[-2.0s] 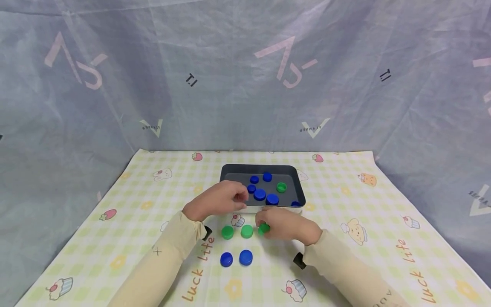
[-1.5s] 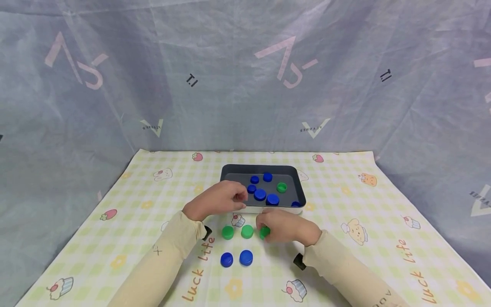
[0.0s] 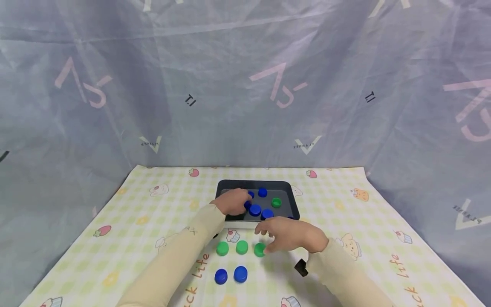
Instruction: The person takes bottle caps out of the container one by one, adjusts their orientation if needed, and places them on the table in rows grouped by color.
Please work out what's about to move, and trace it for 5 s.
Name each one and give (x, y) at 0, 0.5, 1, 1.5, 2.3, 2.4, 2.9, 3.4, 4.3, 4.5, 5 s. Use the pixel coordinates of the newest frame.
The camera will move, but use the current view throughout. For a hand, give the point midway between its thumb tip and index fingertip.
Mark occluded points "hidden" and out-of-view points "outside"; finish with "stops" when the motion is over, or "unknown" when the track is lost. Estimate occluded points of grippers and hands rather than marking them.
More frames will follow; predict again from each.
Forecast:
small dark blue bottle cap: (248, 205) (249, 205) (246, 190) (237, 194) (239, 197) (240, 199) (240, 208) (246, 207) (249, 211) (249, 215) (255, 248)
left hand: (249, 207) (249, 207) (250, 193) (242, 197) (245, 194) (246, 195) (251, 198) (252, 197) (255, 199) (251, 195) (249, 195)
right hand: (260, 244) (259, 248) (260, 245) (256, 243) (260, 248) (261, 250) (258, 249) (247, 220) (247, 215) (247, 220) (255, 255)

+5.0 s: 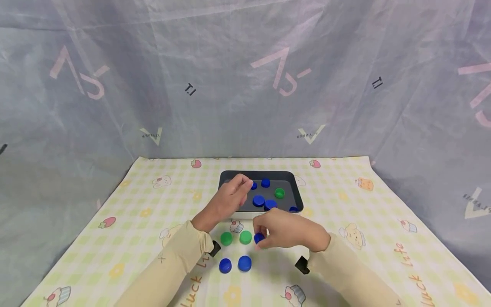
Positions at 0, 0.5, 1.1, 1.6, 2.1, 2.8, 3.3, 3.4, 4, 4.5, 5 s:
small dark blue bottle cap: (259, 239) (265, 259) (271, 264) stops
large blue bottle cap: (259, 200) (259, 200) (259, 200) (259, 200) (259, 200) (259, 200) (259, 200) (259, 200) (262, 202) (258, 183) (251, 190)
left hand: (253, 186) (253, 195) (251, 195) (250, 197) (248, 197) (256, 184) (268, 196) (267, 198) (263, 203) (262, 186) (252, 185)
right hand: (259, 245) (266, 266) (265, 263) (267, 249) (269, 241) (278, 222) (279, 220) (279, 221) (278, 227) (275, 221) (266, 217)

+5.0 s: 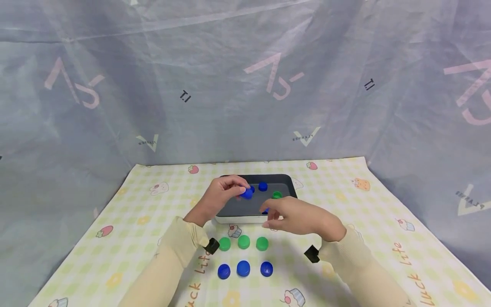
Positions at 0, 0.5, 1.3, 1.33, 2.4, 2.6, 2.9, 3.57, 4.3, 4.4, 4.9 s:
large blue bottle cap: (246, 194) (252, 259) (254, 260) (254, 260) (278, 237) (283, 244) (291, 260) (292, 270) stops
left hand: (247, 189) (254, 198) (244, 221) (243, 226) (243, 276) (244, 276) (244, 276) (246, 276) (248, 268) (249, 263) (258, 223)
right hand: (262, 220) (247, 233) (254, 265) (255, 264) (279, 239) (282, 247) (288, 258) (283, 269) (280, 265) (282, 262) (284, 256)

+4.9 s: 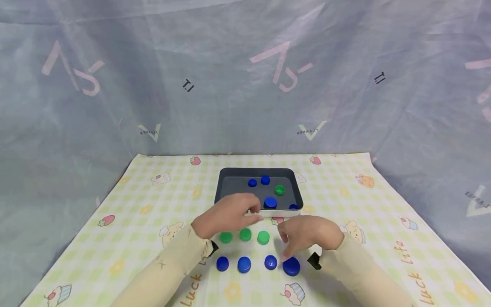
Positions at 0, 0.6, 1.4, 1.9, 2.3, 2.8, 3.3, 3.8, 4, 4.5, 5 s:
green bottle cap: (279, 190) (279, 190) (281, 192) (281, 192) (280, 191) (263, 166) (245, 183) (252, 185) (257, 189) (265, 188) (273, 200)
left hand: (261, 219) (284, 180) (281, 194) (279, 195) (278, 194) (267, 170) (251, 184) (258, 187) (263, 192) (269, 190) (264, 191)
right hand: (286, 253) (288, 247) (286, 242) (282, 243) (281, 243) (279, 241) (270, 231) (267, 211) (270, 201) (272, 186) (272, 203)

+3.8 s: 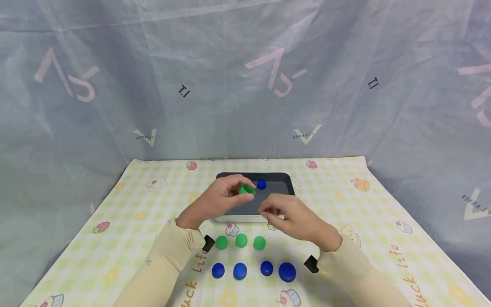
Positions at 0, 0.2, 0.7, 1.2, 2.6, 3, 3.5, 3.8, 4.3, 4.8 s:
green bottle cap: (247, 191) (252, 195) (260, 193) (269, 206) (278, 242) stops
large blue bottle cap: (265, 206) (265, 206) (265, 206) (265, 206) (265, 206) (265, 206) (263, 205) (264, 204) (267, 192) (262, 187)
left hand: (253, 193) (258, 197) (264, 196) (259, 196) (248, 197) stops
right hand: (262, 216) (265, 206) (267, 191) (267, 208) (262, 226) (257, 203) (262, 206) (263, 204) (264, 194) (259, 189)

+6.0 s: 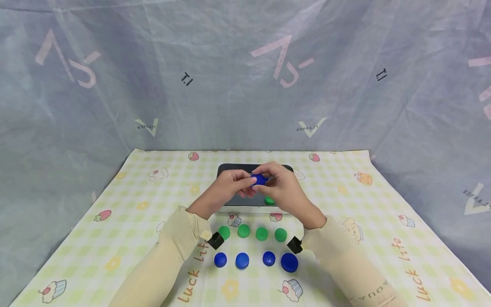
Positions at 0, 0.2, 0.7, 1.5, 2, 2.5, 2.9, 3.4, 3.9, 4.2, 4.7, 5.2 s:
large blue bottle cap: (259, 180) (259, 182) (270, 192) (309, 255) (309, 260) (313, 264) stops
green bottle cap: (269, 200) (269, 200) (269, 200) (269, 200) (269, 200) (269, 200) (269, 200) (269, 200) (269, 193) (269, 188) (268, 181) (238, 189)
left hand: (256, 183) (257, 187) (258, 183) (254, 188) (251, 192) (249, 194) (252, 194) (273, 183) (282, 200) (281, 203) (273, 189) (249, 196)
right hand: (254, 181) (252, 185) (265, 195) (308, 259) (306, 266) (299, 243) (275, 215) (279, 221) (281, 222) (279, 224) (281, 222) (272, 225)

